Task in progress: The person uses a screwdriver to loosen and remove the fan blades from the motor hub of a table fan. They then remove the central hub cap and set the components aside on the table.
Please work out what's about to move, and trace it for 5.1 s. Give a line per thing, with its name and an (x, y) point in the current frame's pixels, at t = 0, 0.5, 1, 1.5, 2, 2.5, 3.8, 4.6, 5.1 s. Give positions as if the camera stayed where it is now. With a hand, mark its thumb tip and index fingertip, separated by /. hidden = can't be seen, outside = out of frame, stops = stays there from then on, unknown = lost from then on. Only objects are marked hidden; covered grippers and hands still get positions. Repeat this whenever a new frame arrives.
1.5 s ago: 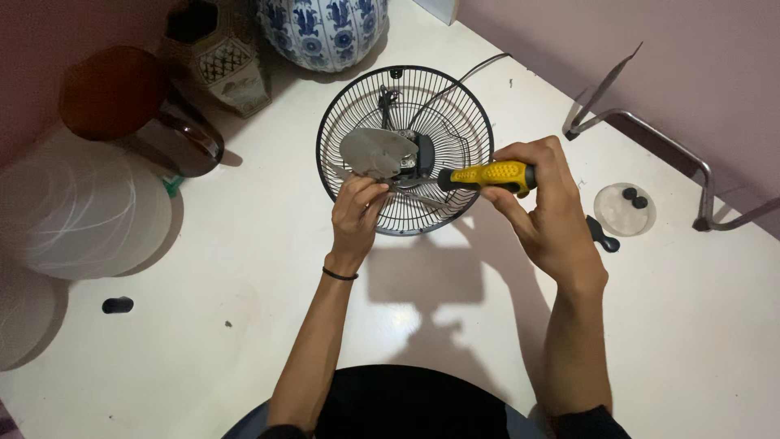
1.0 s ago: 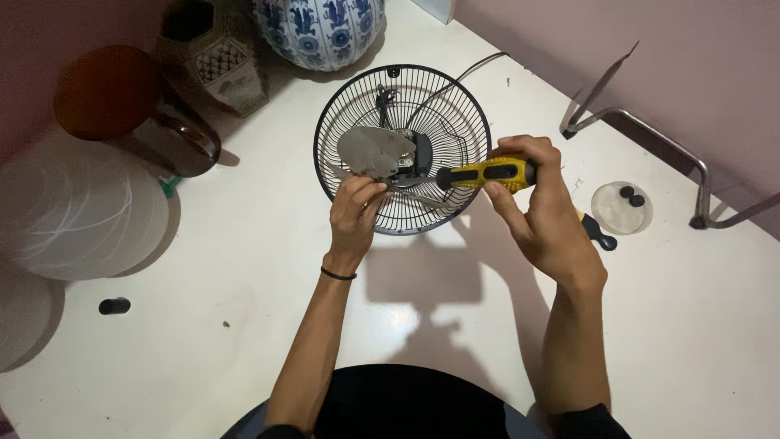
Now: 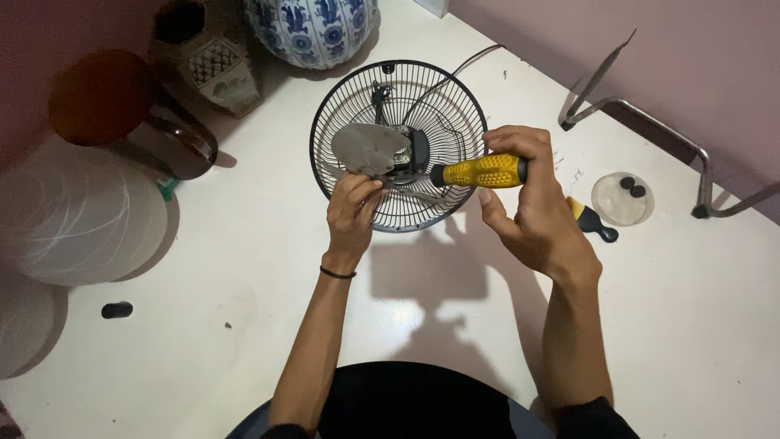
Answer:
right hand: (481, 194)/(497, 144) (472, 192)/(493, 153) (477, 186)/(494, 146) (481, 197)/(492, 154) (473, 187)/(494, 150) (474, 185)/(492, 153) (475, 188)/(492, 158) stops

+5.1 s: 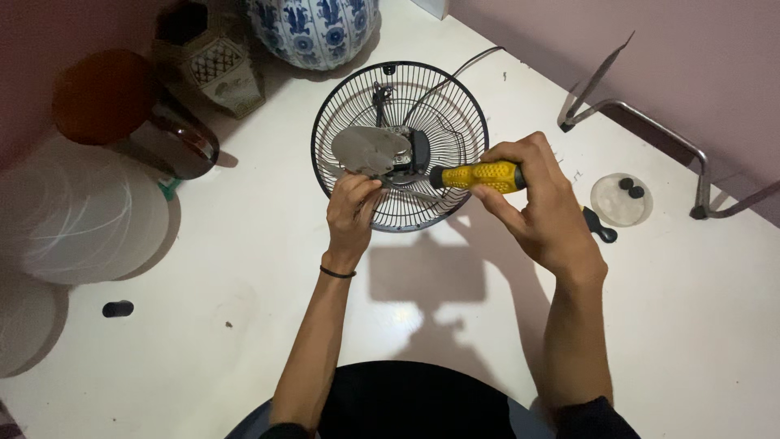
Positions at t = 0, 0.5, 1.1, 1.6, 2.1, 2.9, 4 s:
right hand: (473, 192)/(490, 159) (476, 187)/(491, 156) (482, 189)/(498, 152) (483, 194)/(498, 147) (481, 185)/(502, 155) (484, 194)/(506, 150) (482, 181)/(498, 154)

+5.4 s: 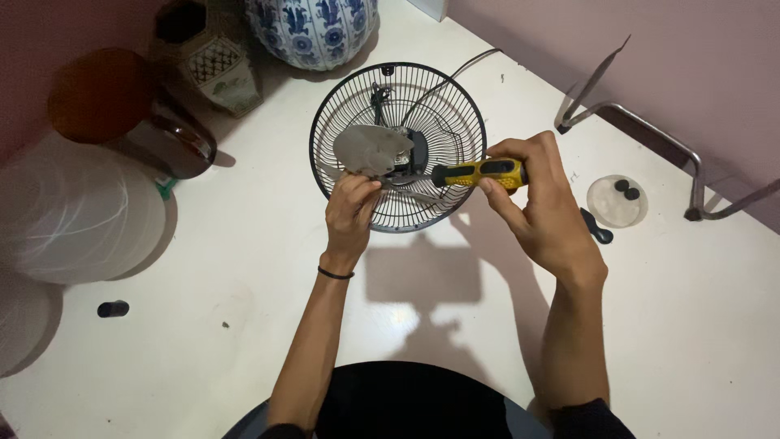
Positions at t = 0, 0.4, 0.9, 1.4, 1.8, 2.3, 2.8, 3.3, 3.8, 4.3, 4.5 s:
right hand: (481, 184)/(495, 156) (476, 188)/(495, 153) (476, 187)/(490, 155) (469, 191)/(489, 161) (489, 186)/(504, 154) (484, 185)/(499, 151) (487, 180)/(503, 155) (497, 186)/(509, 153) (485, 178)/(501, 158) (497, 190)/(506, 147) (492, 181)/(505, 151)

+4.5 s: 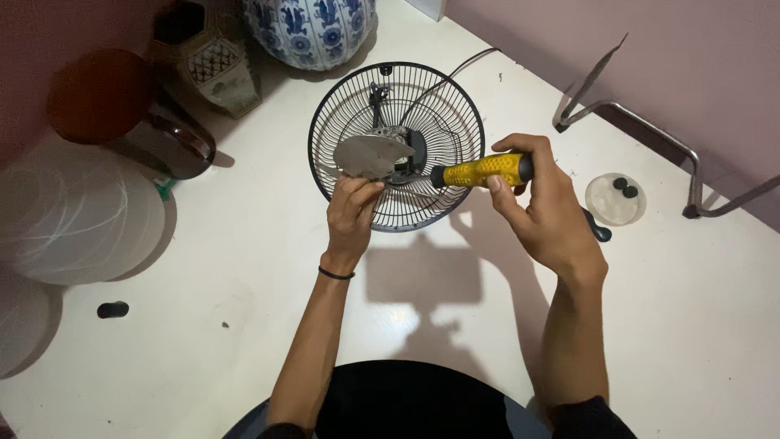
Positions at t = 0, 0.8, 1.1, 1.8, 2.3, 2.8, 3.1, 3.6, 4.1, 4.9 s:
yellow and black screwdriver: (458, 174) (461, 172) (461, 172) (464, 172) (464, 174) (470, 178) (486, 197) (516, 231) (498, 243) (491, 244)
grey three-blade fan propeller: (377, 173) (374, 173) (375, 173) (377, 174) (374, 173) (371, 172) (381, 175) (390, 172) (407, 175) (428, 195)
left hand: (383, 191)/(378, 183) (381, 192)/(376, 184) (381, 191)/(376, 184) (377, 190)/(378, 184) (380, 191)/(377, 184) (380, 189)/(375, 182) (389, 195)/(385, 188) (392, 192)/(390, 182) (409, 201)/(404, 189) (426, 217)/(419, 197)
right hand: (491, 179)/(504, 149) (497, 174)/(511, 152) (492, 178)/(512, 150) (496, 169)/(512, 156) (492, 173)/(512, 158) (505, 174)/(510, 168) (531, 203)/(525, 191) (559, 246)/(550, 233) (538, 258)/(531, 244) (521, 262)/(522, 247)

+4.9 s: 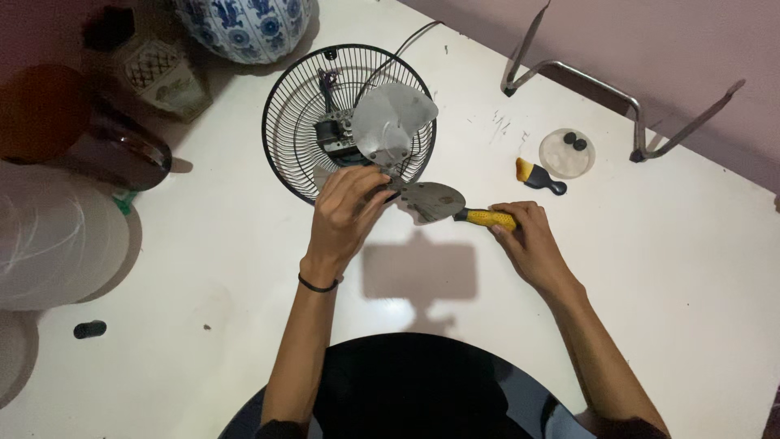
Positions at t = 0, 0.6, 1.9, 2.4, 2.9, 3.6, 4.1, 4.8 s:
grey three-blade fan propeller: (392, 173) (396, 172) (437, 163) (529, 128) (634, 75) (659, 65) (654, 72) (653, 72)
left hand: (394, 196)/(384, 176) (392, 197)/(383, 176) (435, 187)/(432, 150) (521, 158)/(538, 133) (604, 100)/(655, 61) (618, 87)/(676, 51) (619, 90)/(677, 53) (627, 102)/(639, 94)
right hand: (493, 228)/(493, 214) (501, 210)/(498, 194) (487, 187)/(485, 178) (570, 164)/(572, 155) (661, 127)/(667, 120) (679, 116)/(683, 109) (673, 120)/(674, 115) (679, 121)/(692, 103)

